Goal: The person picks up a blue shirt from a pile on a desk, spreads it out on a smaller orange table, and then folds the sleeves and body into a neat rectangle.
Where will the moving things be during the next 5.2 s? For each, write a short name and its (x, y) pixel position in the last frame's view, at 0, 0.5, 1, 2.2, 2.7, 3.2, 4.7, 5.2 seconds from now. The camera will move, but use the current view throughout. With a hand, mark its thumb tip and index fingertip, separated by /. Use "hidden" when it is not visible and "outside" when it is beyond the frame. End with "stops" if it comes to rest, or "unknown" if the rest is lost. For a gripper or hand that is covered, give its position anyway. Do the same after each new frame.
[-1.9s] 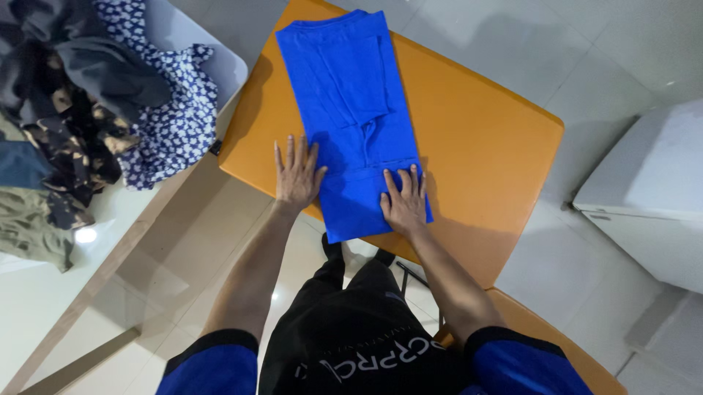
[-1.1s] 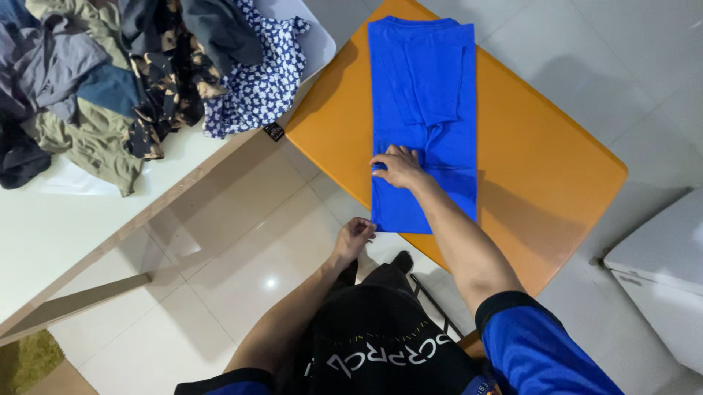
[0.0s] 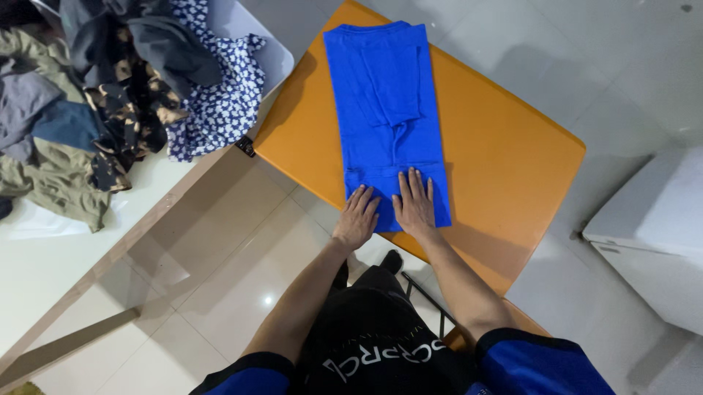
blue t-shirt: (389, 127) (389, 127) (389, 127) (370, 152) (368, 146) (370, 144) (367, 160) (369, 160)
left hand: (376, 216)/(378, 199) (359, 214)/(351, 183) (343, 231)/(356, 211) (324, 176)/(330, 174) (330, 180)/(327, 173) (330, 170)/(324, 165) (321, 213)/(314, 211) (324, 211)/(318, 212)
right hand: (395, 196)/(402, 173) (432, 196)/(447, 174) (410, 238)/(417, 213) (427, 173)/(428, 180) (422, 172)/(425, 169) (422, 165)/(425, 163) (417, 205)/(424, 208) (418, 206)/(426, 212)

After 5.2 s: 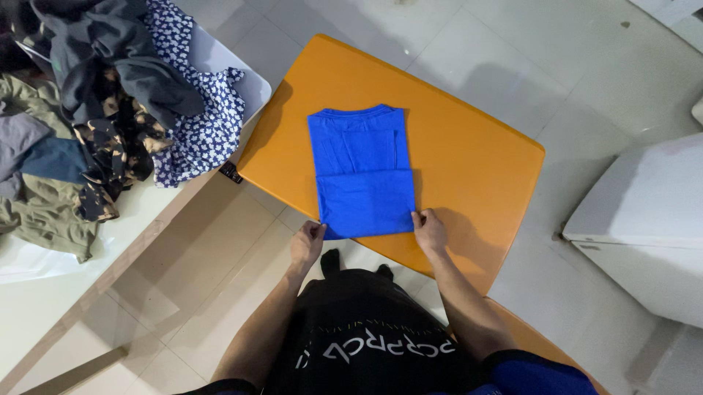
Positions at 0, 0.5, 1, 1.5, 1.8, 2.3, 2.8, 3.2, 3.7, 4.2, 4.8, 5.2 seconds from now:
blue t-shirt: (362, 173) (366, 170) (367, 169) (366, 168) (367, 166) (366, 164) (366, 156) stops
left hand: (325, 226)/(319, 228) (320, 204)/(314, 204) (332, 177)/(327, 162) (332, 174)/(327, 169) (331, 179)/(324, 170) (327, 172)/(320, 166) (350, 185)/(352, 175) (372, 201)/(375, 175) (370, 200)/(369, 176) (373, 197)/(369, 174) stops
right hand: (413, 212)/(421, 217) (418, 206)/(426, 211) (406, 177)/(402, 161) (406, 171)/(408, 165) (407, 167)/(411, 163) (405, 163)/(414, 161) (392, 170)/(398, 161) (362, 191)/(367, 170) (367, 195)/(369, 169) (399, 169)/(413, 149) (395, 210)/(401, 191) (399, 196)/(409, 176)

